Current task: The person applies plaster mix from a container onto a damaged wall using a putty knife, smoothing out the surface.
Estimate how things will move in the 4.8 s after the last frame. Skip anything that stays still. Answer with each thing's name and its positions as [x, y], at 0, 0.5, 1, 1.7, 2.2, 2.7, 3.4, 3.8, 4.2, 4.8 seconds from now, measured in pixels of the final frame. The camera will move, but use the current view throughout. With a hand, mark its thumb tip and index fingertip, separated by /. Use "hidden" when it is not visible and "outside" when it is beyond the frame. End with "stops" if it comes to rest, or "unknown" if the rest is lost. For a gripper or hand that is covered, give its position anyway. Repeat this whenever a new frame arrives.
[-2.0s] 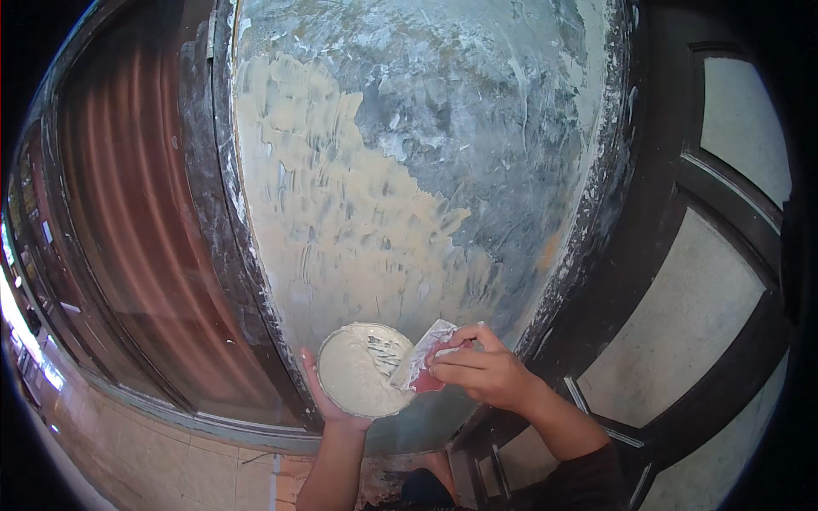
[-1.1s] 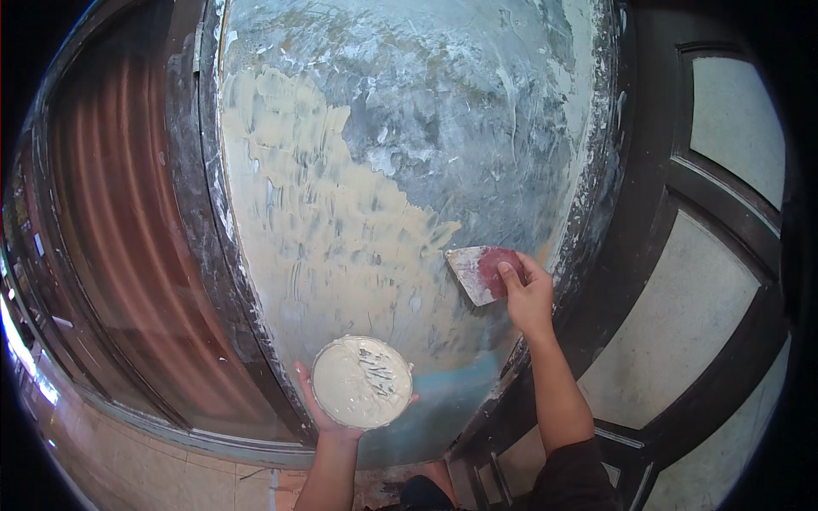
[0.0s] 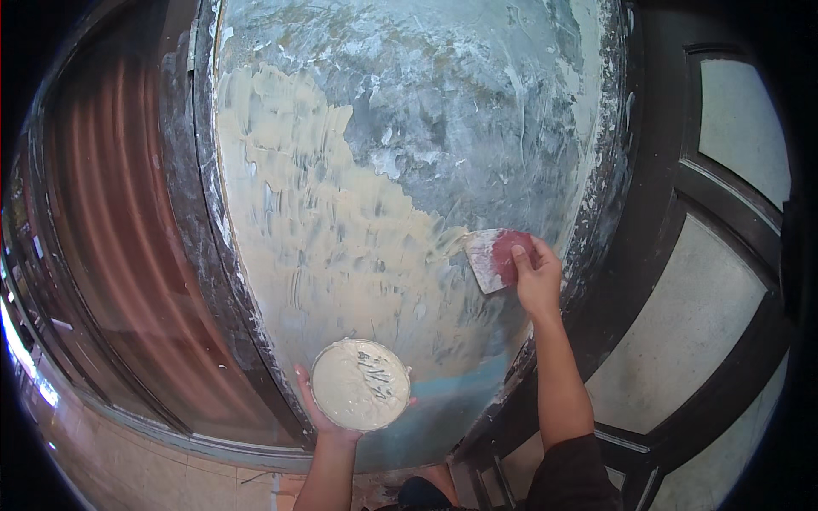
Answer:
round container of plaster: [360, 385] hidden hidden [353, 400] [363, 404] [373, 409] [373, 405] [396, 405] [399, 402] [406, 385]
red putty knife: [498, 258] [498, 262] [483, 271] [494, 262] [484, 276] [447, 375] [442, 361] [447, 338] [444, 342] [449, 327]
right hand: [512, 247]/[511, 239] [510, 247]/[509, 238] [502, 254]/[502, 246] [508, 253]/[507, 245] [498, 263]/[497, 255] [438, 353]/[434, 350] [467, 399]/[447, 389] [470, 383]/[453, 371] [468, 380]/[448, 366] [478, 350]/[461, 334]

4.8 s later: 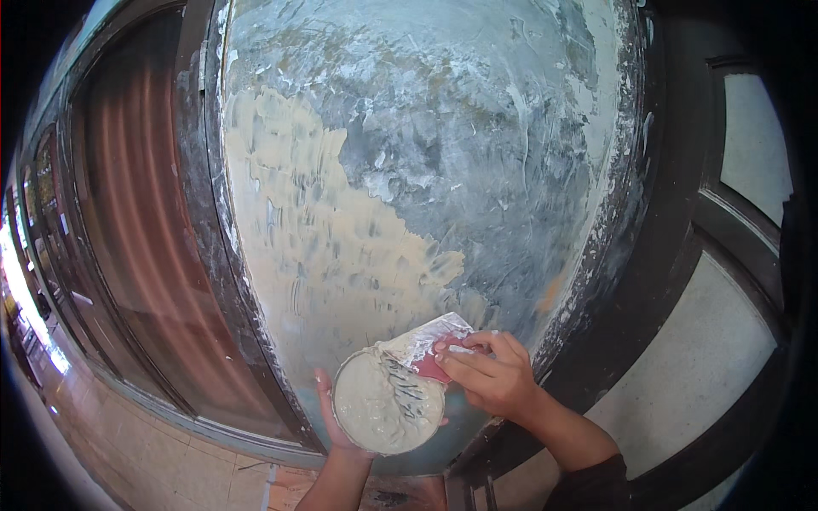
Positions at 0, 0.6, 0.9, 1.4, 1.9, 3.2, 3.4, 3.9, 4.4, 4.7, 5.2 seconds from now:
round container of plaster: [387, 399] [404, 383] [392, 396] [379, 404] stops
red putty knife: [433, 349] [479, 312] [495, 302] [484, 303] [495, 283] [489, 305] [487, 305] [499, 290] [507, 277] [504, 276] [498, 288]
left hand: [316, 367]/[387, 345] [336, 358]/[403, 333] [328, 375]/[388, 353] [315, 382]/[374, 359] [313, 385]/[372, 361] [315, 387]/[374, 363] [317, 386]/[376, 363] [318, 386]/[381, 363] unknown
right hand: [461, 375]/[442, 358] [493, 319]/[493, 305] [507, 301]/[507, 292] [503, 293]/[502, 285] [508, 276]/[507, 269] [499, 296]/[499, 288] [499, 299]/[500, 290] [515, 276]/[516, 268] [517, 268]/[516, 261] [518, 265]/[520, 260] [511, 277]/[511, 269]

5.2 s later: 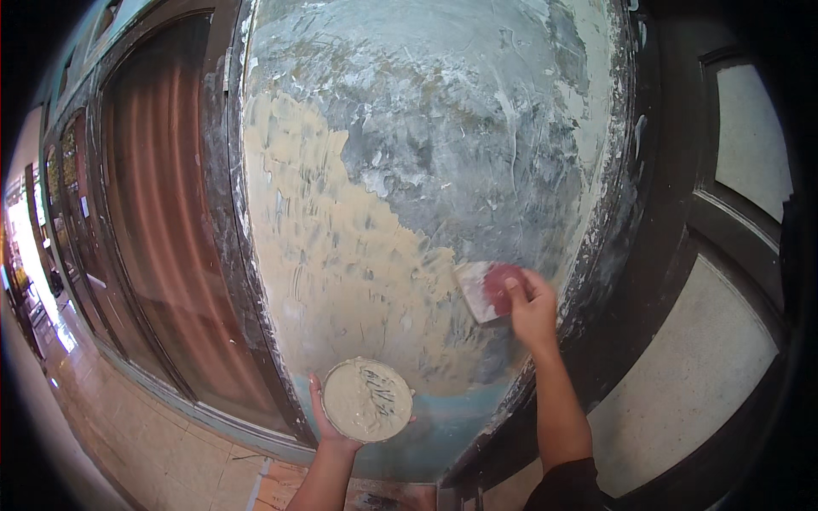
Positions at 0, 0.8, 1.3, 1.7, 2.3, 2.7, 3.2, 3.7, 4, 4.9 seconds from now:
round container of plaster: [367, 400] [363, 400] [367, 404] [371, 406] [366, 421] [321, 425] [303, 434] [301, 441] [302, 443] [343, 425]
red putty knife: [491, 290] [475, 300] [485, 302] [486, 332] [438, 406] [410, 408] [345, 448] [339, 456] [336, 461] [433, 415]
left hand: [308, 373]/[367, 359] [303, 376]/[359, 359] [308, 376]/[368, 362] [311, 378]/[373, 365] [308, 388]/[369, 375] [267, 390]/[332, 387] [256, 397]/[307, 400] [256, 402]/[307, 405] [258, 404]/[310, 408] [296, 394]/[354, 390]
right hand: [504, 279]/[506, 273] [492, 286]/[493, 279] [505, 286]/[506, 280] [502, 310]/[497, 303] [443, 382]/[437, 378] [432, 413]/[427, 404] [364, 474]/[341, 457] unknown

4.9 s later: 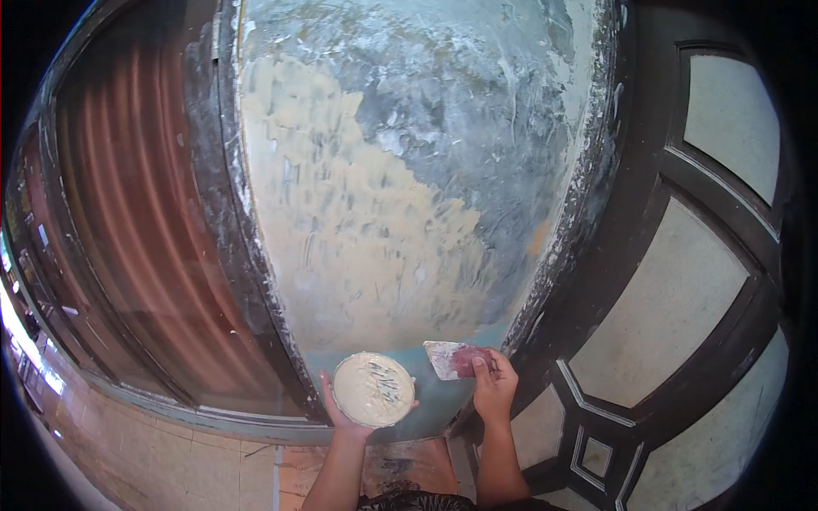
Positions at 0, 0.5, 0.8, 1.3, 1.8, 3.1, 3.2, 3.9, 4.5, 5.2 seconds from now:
round container of plaster: [373, 390] [372, 385] [366, 381] [365, 382] [363, 380] [365, 380] [366, 381] [365, 380] [371, 357] [380, 343]
red putty knife: [458, 360] [490, 272] [491, 264] [490, 262] [500, 255] [496, 250] [503, 249] [507, 244] [437, 322] [445, 331]
left hand: [319, 370]/[376, 353] [314, 373]/[364, 347] [309, 371]/[356, 344] [310, 371]/[357, 345] [308, 372]/[354, 345] [311, 369]/[357, 345] [310, 370]/[357, 345] [310, 370]/[357, 345] [305, 348]/[360, 317] [312, 329]/[367, 300]
right hand: [476, 357]/[476, 348] [505, 265]/[509, 259] [505, 253]/[507, 250] [506, 247]/[507, 244] [513, 244]/[513, 240] [504, 243]/[506, 238] [515, 240]/[516, 236] [518, 236]/[518, 233] [460, 338]/[448, 330] [465, 356]/[452, 347]

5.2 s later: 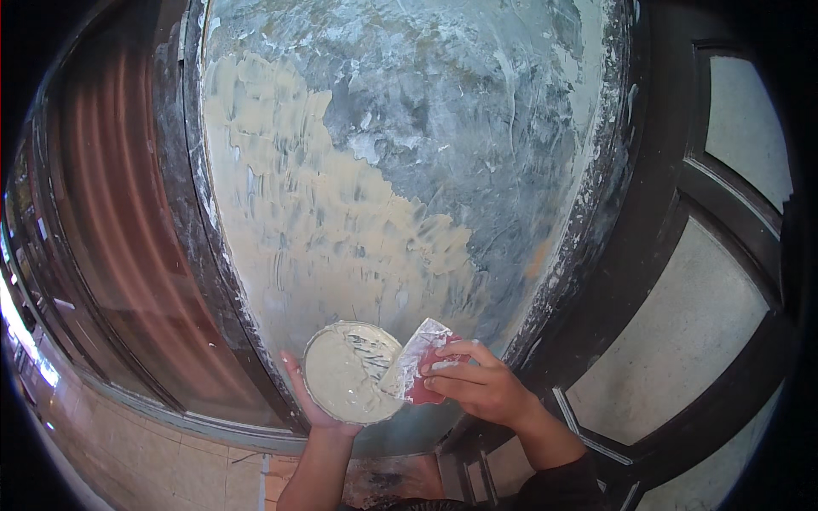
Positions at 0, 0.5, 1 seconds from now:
red putty knife: [424, 364] [423, 361] [510, 292]
right hand: [446, 392]/[430, 384] [453, 379]/[436, 376] [527, 286]/[525, 278]

